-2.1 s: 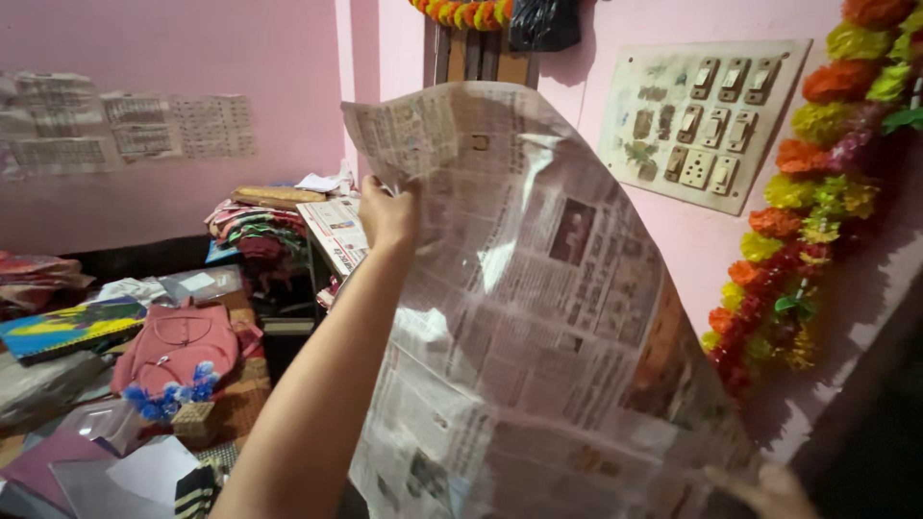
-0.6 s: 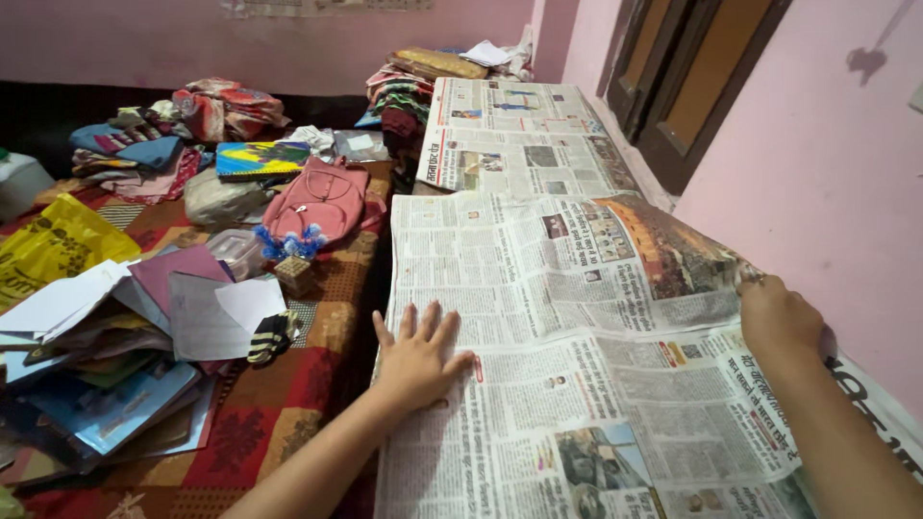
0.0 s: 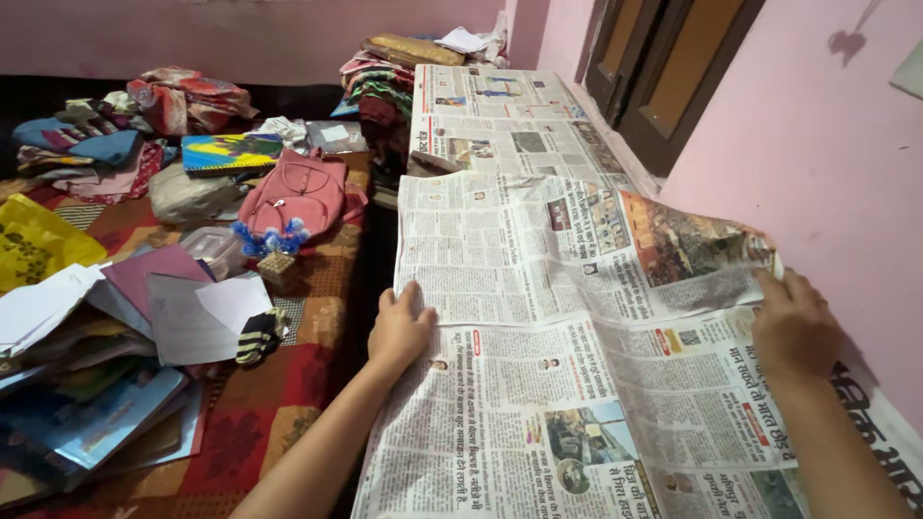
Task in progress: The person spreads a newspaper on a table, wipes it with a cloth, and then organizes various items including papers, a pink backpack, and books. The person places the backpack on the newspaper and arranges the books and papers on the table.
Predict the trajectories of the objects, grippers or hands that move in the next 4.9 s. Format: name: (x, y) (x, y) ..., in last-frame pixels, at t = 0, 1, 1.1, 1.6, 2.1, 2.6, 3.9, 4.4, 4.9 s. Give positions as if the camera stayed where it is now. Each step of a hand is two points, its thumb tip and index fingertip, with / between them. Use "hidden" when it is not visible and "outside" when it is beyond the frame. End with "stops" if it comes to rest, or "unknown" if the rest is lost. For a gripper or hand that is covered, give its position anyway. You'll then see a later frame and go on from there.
newspaper sheet with orange photo: (584, 323) (571, 291) (572, 292) (567, 304) (554, 296) (562, 305) (558, 284) (557, 300) (556, 299)
left hand: (430, 312)/(407, 283) (415, 274)/(398, 251) (416, 277)/(395, 249) (474, 345)/(463, 291) (501, 409)/(491, 347) (503, 416)/(499, 352) (506, 398)/(492, 332) (507, 413)/(494, 350) (521, 399)/(513, 329)
right hand: (768, 297)/(758, 276) (750, 278)/(755, 235) (746, 277)/(750, 236) (721, 260)/(753, 213) (677, 395)/(700, 338) (743, 453)/(783, 399) outside (665, 473)/(725, 448) (672, 473)/(742, 454)

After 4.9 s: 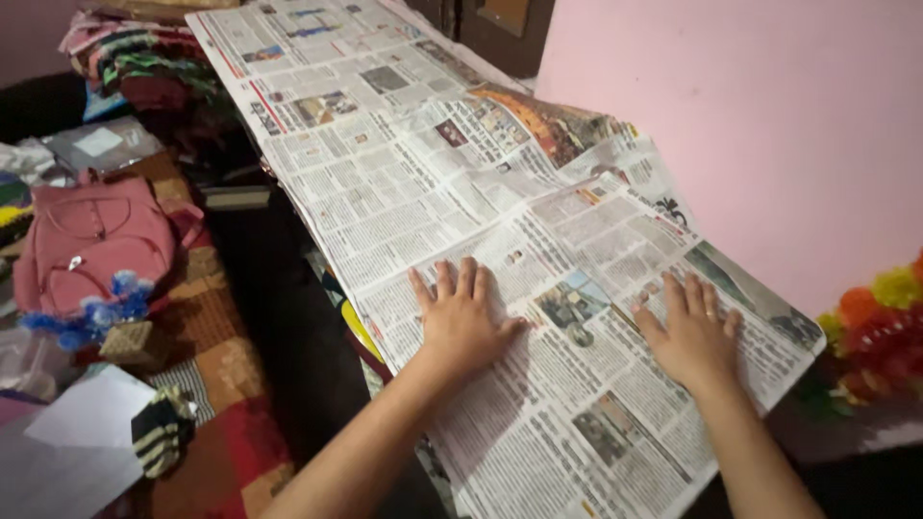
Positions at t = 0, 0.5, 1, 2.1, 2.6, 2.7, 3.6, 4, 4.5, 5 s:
newspaper sheet with orange photo: (498, 223) (510, 236) (502, 232) (540, 260) (530, 262) (524, 253) (506, 266) (509, 260) (517, 268) (484, 244)
left hand: (519, 322)/(476, 267) (468, 237)/(455, 187) (421, 164)/(424, 127) (502, 94)/(494, 88) (496, 92)/(500, 93) (501, 77)/(509, 69) (487, 158)/(496, 131) (487, 156)/(494, 128) (487, 160)/(497, 129) (481, 163)/(497, 127)
right hand: (638, 314)/(670, 276) (667, 324)/(683, 277) (509, 176)/(540, 141) (492, 152)/(528, 143) (488, 145)/(525, 137) (489, 145)/(525, 136) (562, 157)/(588, 156) (576, 143)/(592, 168) (797, 310)/(804, 332) (842, 370)/(853, 372)

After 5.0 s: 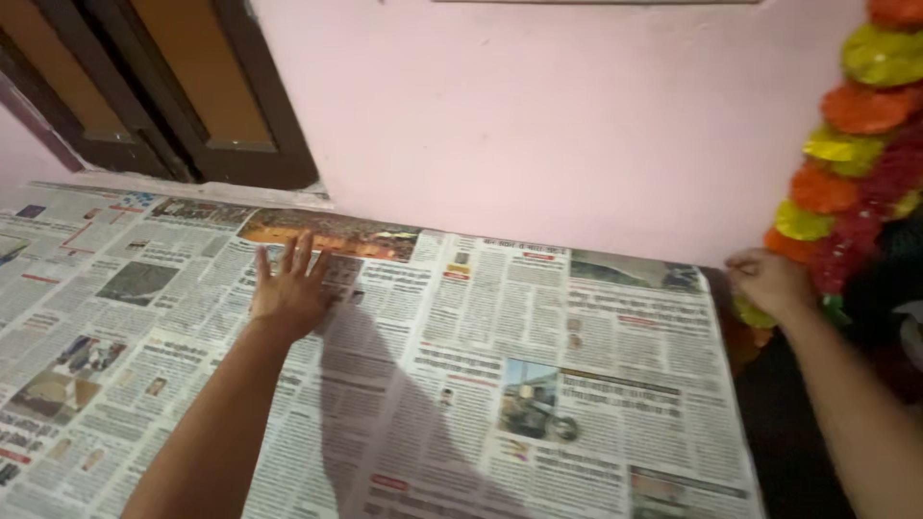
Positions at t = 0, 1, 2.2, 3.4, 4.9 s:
newspaper sheet with orange photo: (404, 368) (395, 374) (364, 375) (429, 379) (416, 374)
left hand: (343, 289)/(334, 243) (618, 388)/(591, 334) unknown
right hand: (730, 269)/(733, 263) (697, 229)/(677, 257) (709, 235)/(676, 252) (688, 279)/(688, 275) (673, 331)/(704, 293)

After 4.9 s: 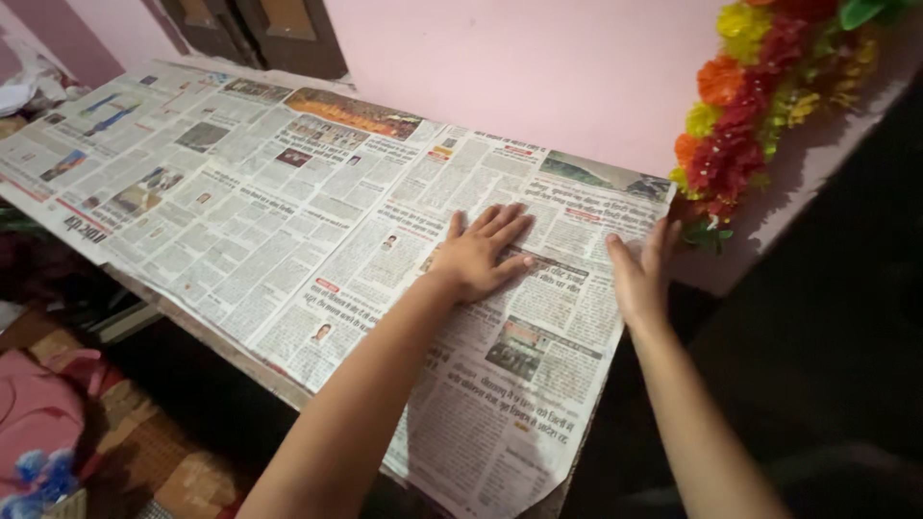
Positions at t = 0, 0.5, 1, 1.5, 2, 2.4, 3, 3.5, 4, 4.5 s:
newspaper sheet with orange photo: (361, 223) (351, 226) (345, 233) (352, 233) (338, 234) (316, 240) (336, 235) (337, 231) (338, 241) (335, 242)
left hand: (532, 264)/(527, 214) (537, 264)/(530, 216) (540, 262)/(534, 216) (539, 257)/(531, 216) (480, 328)/(467, 277) (456, 354)/(433, 301) (456, 353)/(431, 303) (456, 354)/(435, 299) (460, 351)/(439, 297) (355, 339)/(296, 301)
right hand: (613, 237)/(661, 208) (473, 403)/(483, 307) outside/(486, 408) outside outside (433, 374)/(407, 308) (405, 289)/(402, 249) (408, 289)/(405, 246) (414, 284)/(409, 248) (412, 294)/(407, 248)

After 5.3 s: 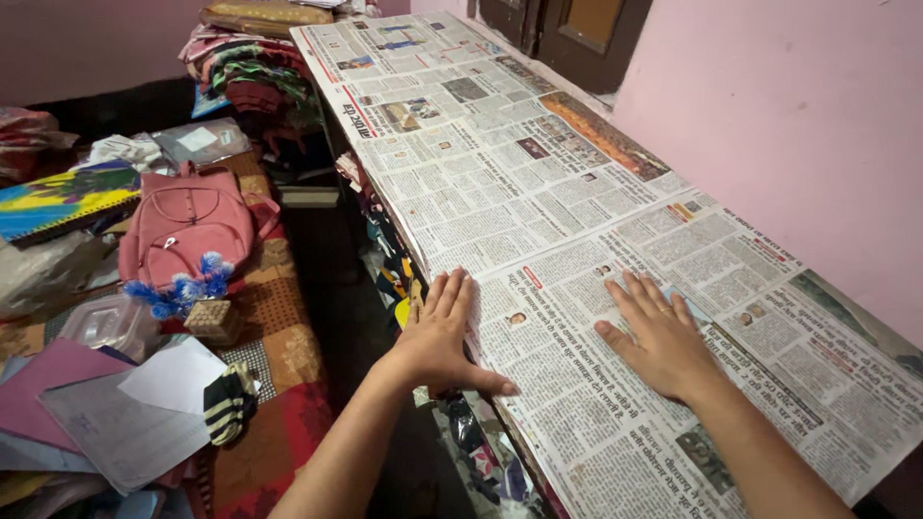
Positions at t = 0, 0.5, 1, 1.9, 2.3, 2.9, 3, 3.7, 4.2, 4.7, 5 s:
newspaper sheet with orange photo: (570, 241) (569, 242) (564, 239) (568, 237) (569, 239) (584, 255) (586, 252) (587, 238) stops
left hand: (503, 400)/(463, 278) (500, 405)/(465, 279) (504, 401)/(462, 274) (471, 285)/(436, 245) (442, 232)/(405, 202) (424, 179)/(377, 150) (425, 173)/(386, 142) (422, 171)/(392, 137) stops
right hand: (600, 326)/(612, 278) (513, 436)/(537, 331) outside/(539, 372) (538, 488)/(552, 374) (531, 452)/(529, 371) (569, 374)/(556, 377) (552, 346)/(528, 329) (603, 181)/(640, 162) (596, 187)/(641, 169) (590, 194)/(638, 177) (594, 201)/(641, 179)

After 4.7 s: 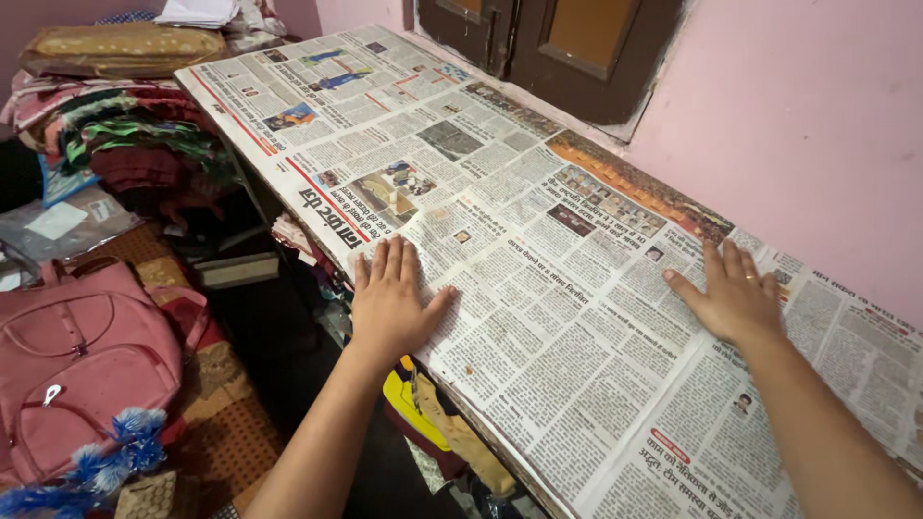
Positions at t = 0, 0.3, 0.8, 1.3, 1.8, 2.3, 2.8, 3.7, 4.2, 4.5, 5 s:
newspaper sheet with orange photo: (692, 360) (693, 356) (690, 353) (690, 356) (691, 357) (691, 365) (688, 337) (681, 359) (632, 349) (610, 361) (610, 361)
left hand: (450, 290)/(401, 241) (450, 289)/(398, 240) (554, 257)/(532, 199) (553, 259)/(533, 211) (551, 261)/(530, 212) (552, 261)/(527, 215) (557, 254)/(530, 207) (555, 268)/(533, 210) (558, 286)/(551, 209) outside/(703, 451) outside
right hand: (666, 275)/(710, 241) (666, 280)/(709, 241) (668, 274)/(712, 241) (670, 277)/(713, 243) (666, 277)/(709, 232) (516, 199)/(525, 170) (540, 161)/(559, 133) (766, 274)/(795, 257) outside outside outside

